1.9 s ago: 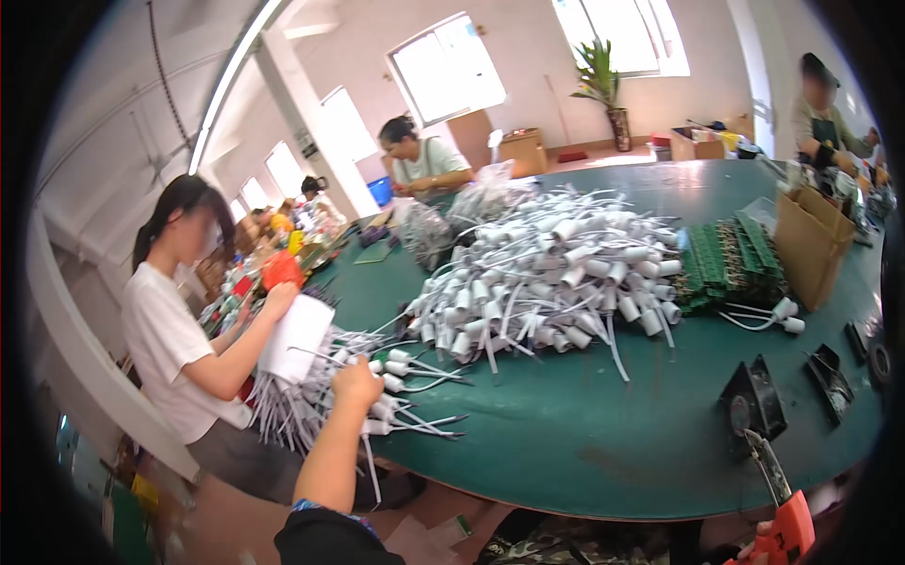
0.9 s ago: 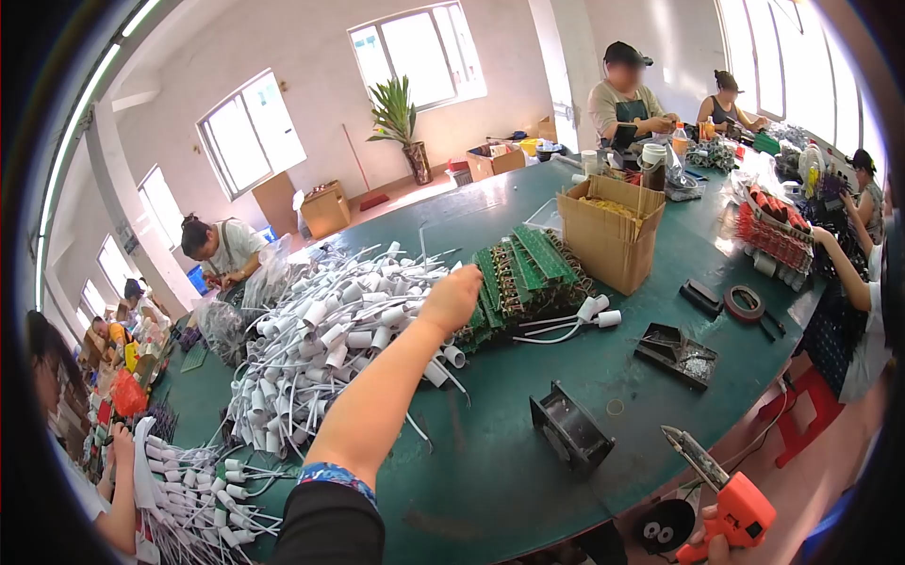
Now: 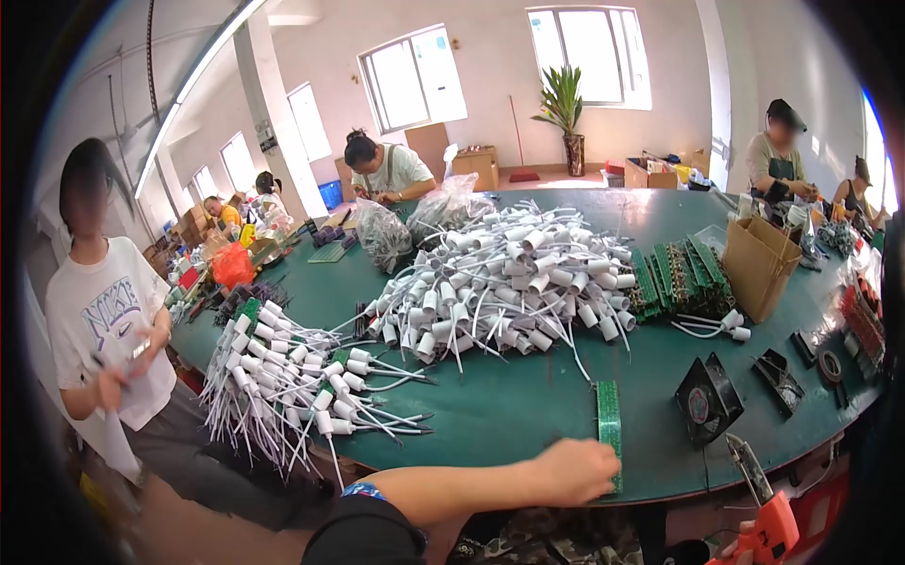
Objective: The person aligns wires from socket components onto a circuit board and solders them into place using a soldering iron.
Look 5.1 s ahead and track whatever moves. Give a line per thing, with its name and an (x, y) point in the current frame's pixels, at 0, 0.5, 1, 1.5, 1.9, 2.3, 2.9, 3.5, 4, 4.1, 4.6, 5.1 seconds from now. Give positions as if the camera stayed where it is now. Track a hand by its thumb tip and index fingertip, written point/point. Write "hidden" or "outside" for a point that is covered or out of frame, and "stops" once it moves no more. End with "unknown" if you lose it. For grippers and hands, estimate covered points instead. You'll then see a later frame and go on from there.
orange soldering gun: (771, 518) (781, 479) (774, 474) (760, 497) (757, 512) (756, 521) (752, 508) (746, 505) (709, 503) (708, 499) (696, 482) (689, 469)
white socket with cable: hidden hidden hidden hidden hidden (610, 286) (557, 381) (512, 418) (511, 413) (513, 411) (515, 409) (525, 398)
left hand: (604, 480)/(604, 464) (543, 222)/(521, 206) (545, 255)/(536, 240) (544, 276)/(532, 251) (566, 268)/(559, 250) (606, 317)/(616, 305) (604, 397)/(608, 386) (579, 429)/(600, 410) (573, 420)/(576, 407) (575, 416)/(577, 405) (578, 415)/(580, 406) (582, 407)/(583, 400)
right hand: (742, 542)/(761, 512) (748, 514)/(759, 491) (738, 498)/(750, 474) (733, 524)/(748, 497) (730, 539)/(747, 510) (731, 550)/(746, 521) (731, 541)/(747, 511) (722, 541)/(733, 512) (685, 533)/(701, 499) (682, 529)/(698, 494) (677, 511)/(682, 487) (670, 496)/(675, 472)

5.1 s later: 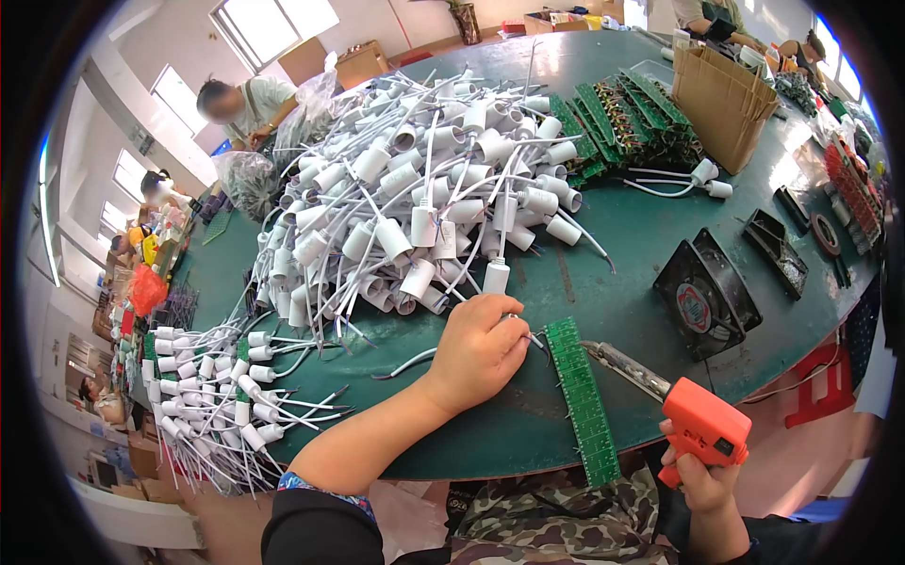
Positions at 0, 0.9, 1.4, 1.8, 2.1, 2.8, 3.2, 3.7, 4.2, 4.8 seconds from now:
orange soldering gun: (696, 414) (647, 381) (651, 382) (643, 377) (643, 375) (642, 378) (642, 378) (665, 381) stops
right hand: (674, 458)/(677, 418) (630, 426)/(640, 376) (633, 432)/(644, 385) (627, 424)/(635, 389) (626, 422)/(634, 391) (627, 422)/(636, 391) (628, 422)/(634, 390) (646, 433)/(655, 389) unknown

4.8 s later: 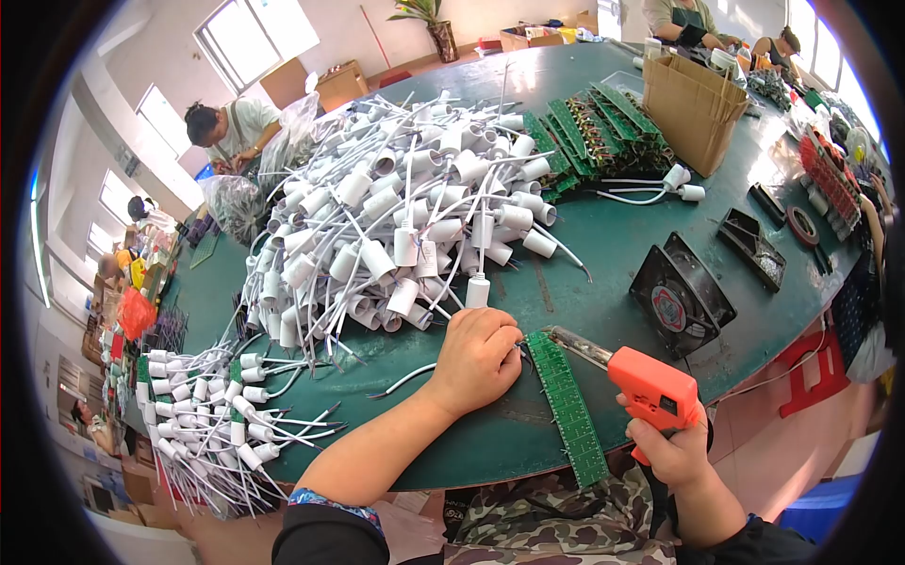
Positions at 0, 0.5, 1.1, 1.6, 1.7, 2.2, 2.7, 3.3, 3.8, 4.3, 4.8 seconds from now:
orange soldering gun: (643, 380) (641, 380) (644, 384) (647, 385) (648, 385) (646, 383) (634, 382) (628, 378) (623, 377) stops
right hand: (630, 429)/(636, 385) (627, 427)/(634, 386) (631, 430)/(638, 388) (634, 433)/(641, 388) (635, 433)/(641, 388) (634, 430)/(639, 388) (623, 427)/(629, 387) (617, 422)/(621, 391) stops

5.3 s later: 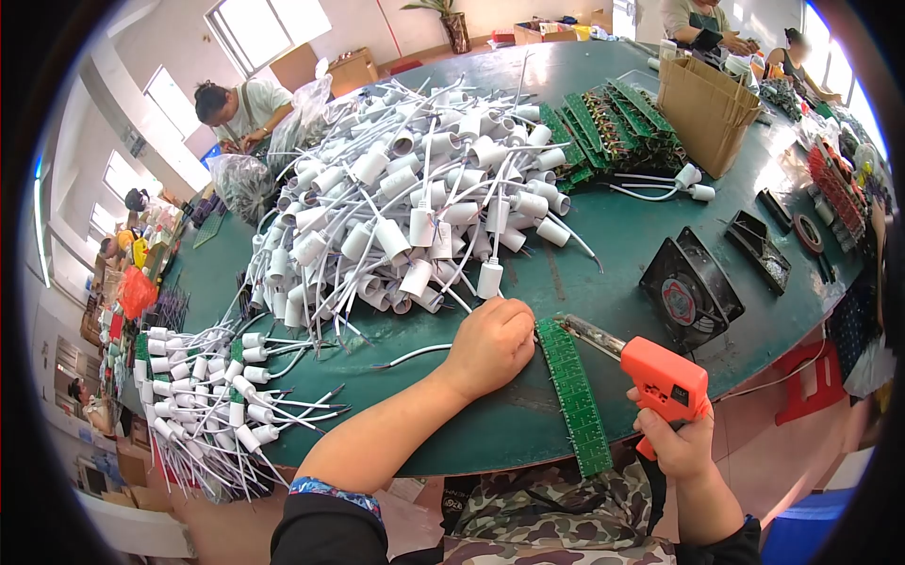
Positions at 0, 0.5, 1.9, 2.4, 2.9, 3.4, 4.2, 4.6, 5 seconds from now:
orange soldering gun: (655, 371) (670, 386) (706, 407) (706, 405) (706, 404) (724, 391) (712, 397) (710, 401) (701, 403)
white socket with cable: (450, 347) (451, 348) (501, 334) stops
white socket with cable: hidden hidden hidden hidden (494, 216) (491, 188) (430, 401) (440, 408) (461, 401)
right hand: (638, 418)/(642, 380) (652, 430)/(658, 392) (685, 453)/(693, 415) (686, 450)/(694, 412) (687, 449)/(696, 408) (706, 432)/(714, 398) (691, 445)/(701, 400) (688, 447)/(699, 404) (678, 450)/(694, 403)

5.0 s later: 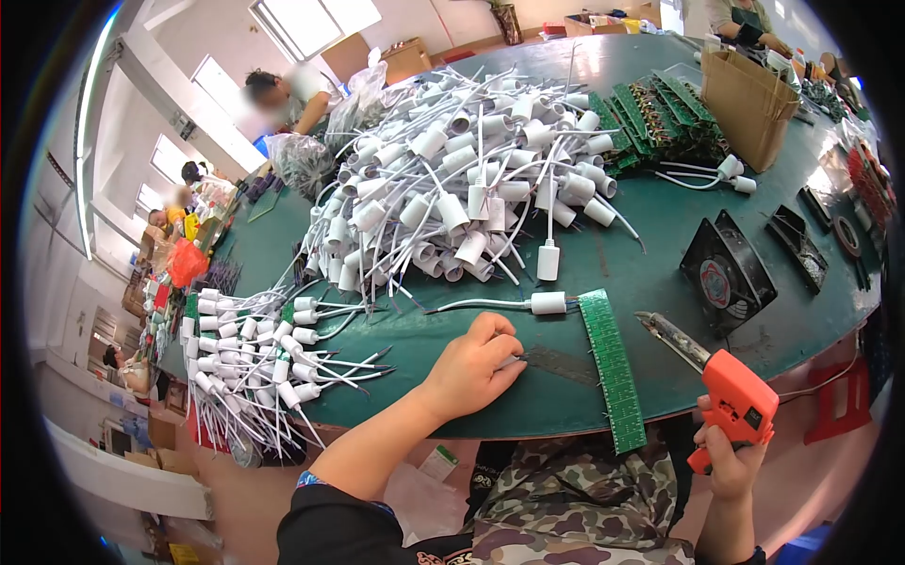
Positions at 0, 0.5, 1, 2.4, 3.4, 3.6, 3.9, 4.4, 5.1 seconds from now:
orange soldering gun: (731, 387) (732, 385) (732, 382) (819, 430) (726, 388) (710, 379) (695, 366) (679, 361) (674, 364)
white socket with cable: (502, 363) (469, 385) (497, 346) (517, 378) (500, 335) (497, 331) stops
left hand: (517, 371)/(517, 349) (517, 356)/(524, 346) (534, 336)/(543, 315) (528, 369)/(529, 368) (572, 330)/(576, 324) (573, 321)/(577, 314) stops

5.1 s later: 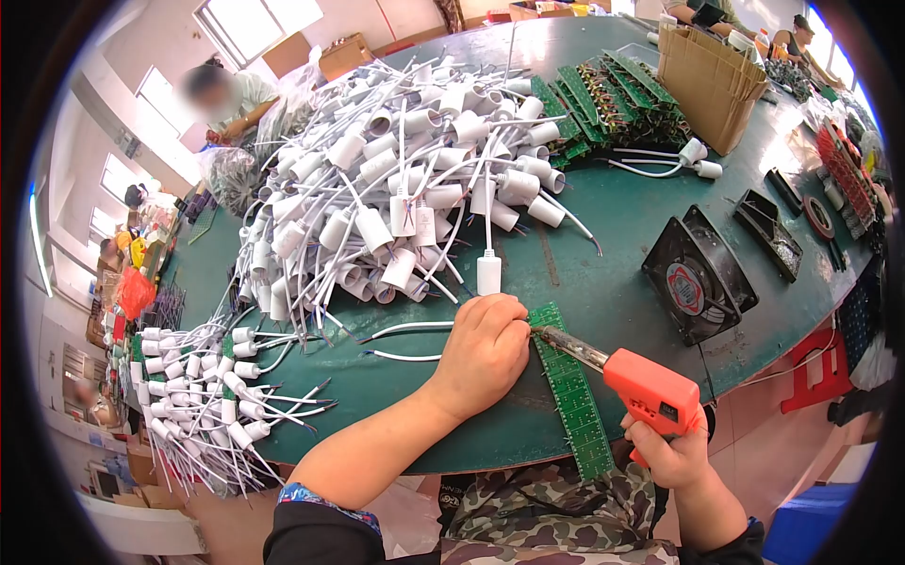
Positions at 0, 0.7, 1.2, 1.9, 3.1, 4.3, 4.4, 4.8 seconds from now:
orange soldering gun: (642, 384) (666, 387) (668, 390) (671, 391) (660, 389) (640, 390) stops
right hand: (635, 429)/(631, 395) (651, 434)/(652, 394) (653, 437)/(657, 392) (656, 437)/(659, 394) (647, 438)/(655, 388) (633, 434)/(631, 407) stops

